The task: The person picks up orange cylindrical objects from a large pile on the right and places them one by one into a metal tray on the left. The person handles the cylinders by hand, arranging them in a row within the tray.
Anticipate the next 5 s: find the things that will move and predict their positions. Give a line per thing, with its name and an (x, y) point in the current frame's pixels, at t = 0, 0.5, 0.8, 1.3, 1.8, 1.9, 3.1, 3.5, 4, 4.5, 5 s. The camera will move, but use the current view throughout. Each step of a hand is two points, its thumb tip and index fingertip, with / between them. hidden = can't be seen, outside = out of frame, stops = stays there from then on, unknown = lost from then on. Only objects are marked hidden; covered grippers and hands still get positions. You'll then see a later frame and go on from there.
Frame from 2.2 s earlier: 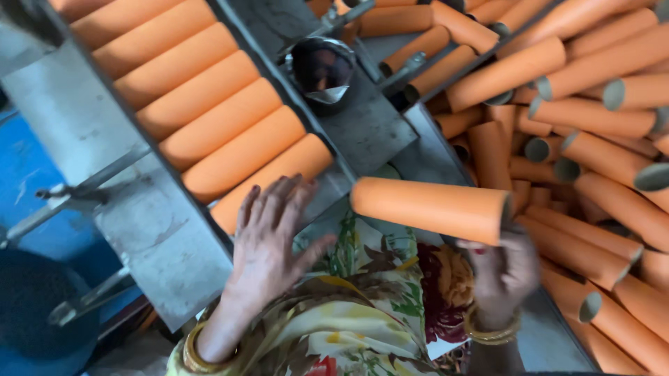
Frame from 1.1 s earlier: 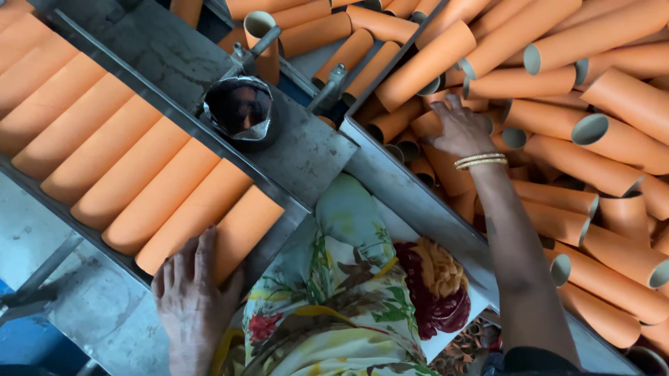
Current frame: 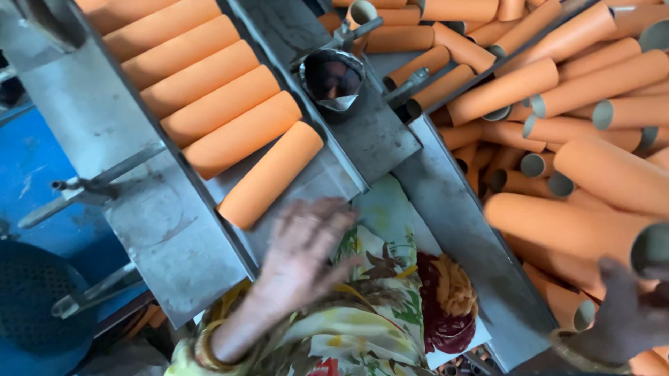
orange cardboard tube: (617, 178) (349, 216) (281, 176) (262, 110) stops
orange cardboard tube: (575, 230) (454, 198) (469, 214) (405, 250) (307, 187) (312, 193) (283, 164) (269, 128) stops
pair of orange cardboard tubes: hidden hidden hidden hidden hidden hidden (664, 184) (377, 188) (291, 175) (278, 175) (267, 167)
left hand: (358, 260)/(349, 211) (315, 253)/(317, 195) (284, 212)/(273, 169) (365, 280)/(371, 216) (294, 219)/(282, 170) (298, 218)/(287, 176) (300, 211)/(286, 177) (323, 250)/(292, 191) (305, 223)/(288, 171) (294, 216)/(280, 173) (326, 227)/(312, 181)
right hand: (615, 249)/(626, 250) (471, 263)/(488, 229) (505, 266)/(505, 247) (421, 332)/(416, 295) (571, 199)/(606, 184) (598, 211)/(640, 200) outside (454, 184)/(450, 186) (335, 154)/(334, 147) (538, 155)/(553, 141) (564, 157)/(603, 133)

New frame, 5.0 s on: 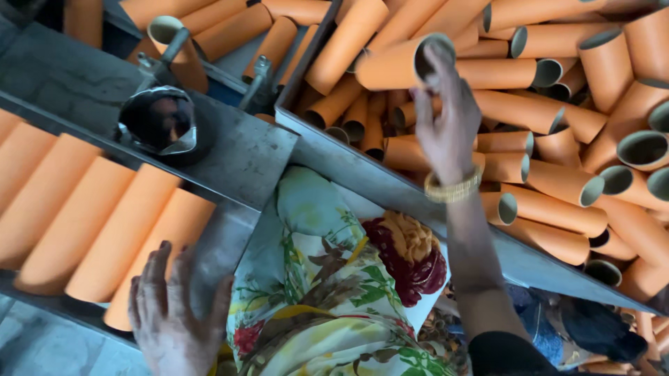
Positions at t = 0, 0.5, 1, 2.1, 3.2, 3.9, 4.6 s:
pair of orange cardboard tubes: (143, 244) outside stops
orange cardboard tube: (402, 65) (252, 252) (191, 246) outside stops
pair of orange cardboard tubes: hidden hidden (425, 152) (394, 161) (183, 250) (178, 248) (160, 243)
left hand: (230, 276)/(182, 246) (254, 283)/(215, 233) (203, 277)/(156, 239) (176, 291)/(127, 272) (218, 299)/(156, 258) (212, 300)/(145, 257) (154, 266)/(93, 236)
right hand: (417, 86)/(432, 52) (424, 174)/(419, 146) (465, 161)/(467, 124) (403, 159)/(415, 153) (297, 161)/(291, 147) (374, 121)/(357, 103) (424, 156)/(433, 133)

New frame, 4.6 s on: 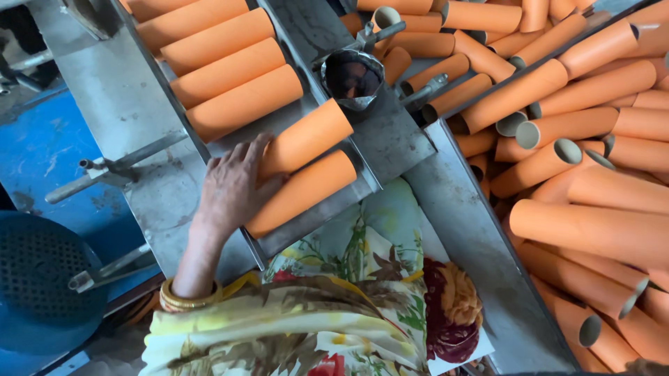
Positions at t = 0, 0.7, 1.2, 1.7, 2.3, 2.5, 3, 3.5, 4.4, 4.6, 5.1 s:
pair of orange cardboard tubes: (302, 166) (230, 36) stops
orange cardboard tube: (622, 190) (337, 176) (288, 188) (252, 90) stops
orange cardboard tube: (591, 232) (332, 226) (329, 219) (342, 222) (329, 192) (307, 174) (307, 163) (308, 162) (279, 140) (264, 116) (264, 116)
orange cardboard tube: hidden hidden hidden hidden hidden hidden hidden hidden (569, 209) (358, 199) (288, 169)
pair of orange cardboard tubes: hidden hidden hidden hidden hidden hidden hidden hidden (540, 282) (370, 251) (363, 238)
left hand: (285, 180)/(267, 133) (302, 249)/(282, 172) (334, 258)/(310, 194) (341, 259)/(326, 192) (321, 236)/(316, 168) (306, 203)/(307, 151) (307, 196)/(294, 150) (305, 194)/(294, 149) (297, 186)/(282, 154) (268, 187)/(255, 158) (261, 193)/(249, 164)
right hand: (553, 233)/(569, 219) (390, 219)/(394, 201) (339, 229)/(336, 176) (348, 228)/(364, 170) (373, 213)/(374, 167) (431, 205)/(442, 172) (553, 174)/(602, 152) (555, 176)/(572, 156) (546, 286)/(578, 252) (418, 251)/(420, 207) (415, 238)/(411, 198)

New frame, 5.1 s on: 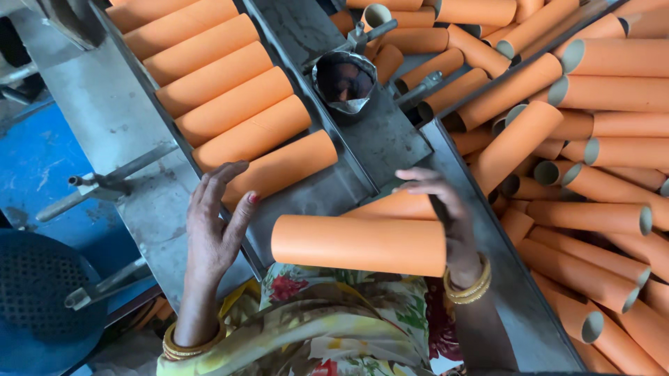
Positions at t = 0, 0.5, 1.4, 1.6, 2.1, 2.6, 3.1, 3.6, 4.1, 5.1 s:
orange cardboard tube: (280, 169) (278, 117) stops
pair of orange cardboard tubes: (361, 235) (316, 212) (303, 184) (302, 178) (292, 163) (229, 67) stops
orange cardboard tube: (514, 146) (514, 146) (514, 146) (513, 149) (586, 171) (338, 195) (329, 187) (301, 173) (250, 113) (250, 113)
orange cardboard tube: hidden hidden hidden hidden hidden hidden hidden (526, 152) (398, 251) (282, 169)
left hand: (256, 194)/(242, 166) (235, 203)/(243, 185) (299, 231)/(288, 169) (301, 223)/(283, 165) (350, 248)/(337, 181) (312, 232)/(303, 176) (305, 218)/(294, 180) (310, 220)/(299, 181) (355, 261)/(369, 206) (294, 216)/(278, 178)
right hand: (414, 233)/(409, 192) (364, 213)/(363, 166) (409, 158)/(416, 120) (510, 118)/(544, 82) (587, 211)/(594, 208) (487, 140)/(495, 124) (462, 155)/(451, 134) (578, 159)/(575, 142) (445, 231)/(432, 225) (488, 119)/(504, 103)

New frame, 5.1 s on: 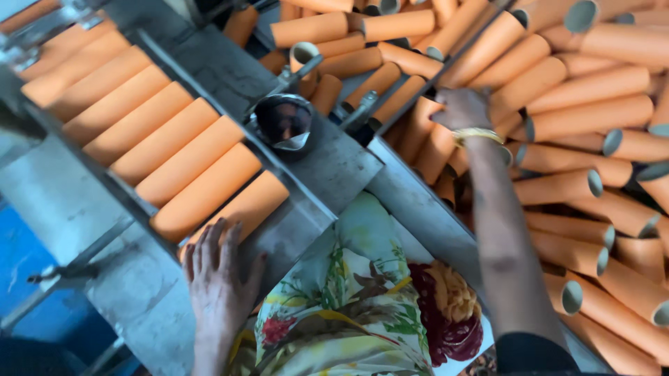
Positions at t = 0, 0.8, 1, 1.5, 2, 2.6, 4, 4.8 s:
orange cardboard tube: (238, 214) (210, 190) stops
pair of orange cardboard tubes: (429, 141) (363, 215) (247, 253) (258, 211) (266, 208) (270, 199) (235, 154) (235, 154)
orange cardboard tube: hidden hidden hidden hidden (492, 166) (561, 174) (276, 206) (257, 183)
orange cardboard tube: hidden hidden hidden hidden hidden hidden (504, 161) (285, 225)
orange cardboard tube: hidden hidden hidden hidden hidden hidden (546, 113) (449, 241)
left hand: (261, 256)/(236, 223) (253, 266)/(219, 230) (277, 286)/(233, 234) (269, 257)/(239, 215) (266, 256)/(237, 210) (310, 261)/(286, 210) (281, 245)/(261, 208) (288, 262)/(261, 210)
right hand: (429, 120)/(439, 103) (454, 208)/(462, 199) (329, 220)/(324, 209) (378, 186)/(387, 158) (488, 148)/(510, 122) (547, 200)/(566, 202) (482, 165)/(524, 137) (481, 252)/(498, 205)

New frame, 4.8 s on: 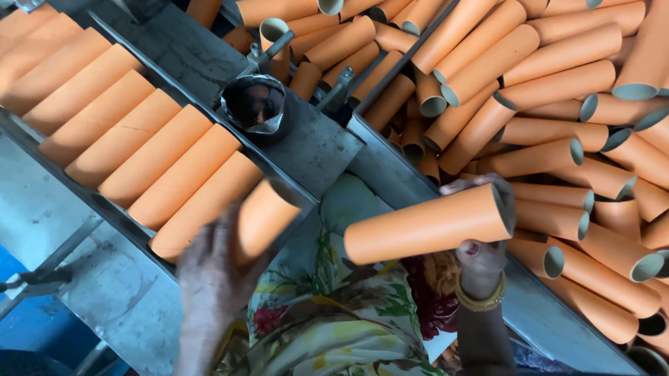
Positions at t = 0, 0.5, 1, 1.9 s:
orange cardboard tube: (261, 219) (200, 206) stops
orange cardboard tube: (429, 225) (374, 252) (253, 218) (252, 219)
left hand: (267, 257)/(232, 206) (343, 298)/(331, 232) (246, 258)/(219, 211) (250, 248)/(226, 213)
right hand: (460, 235)/(476, 184) (387, 287)/(390, 215) (439, 136)/(478, 89) (521, 134)/(524, 116)

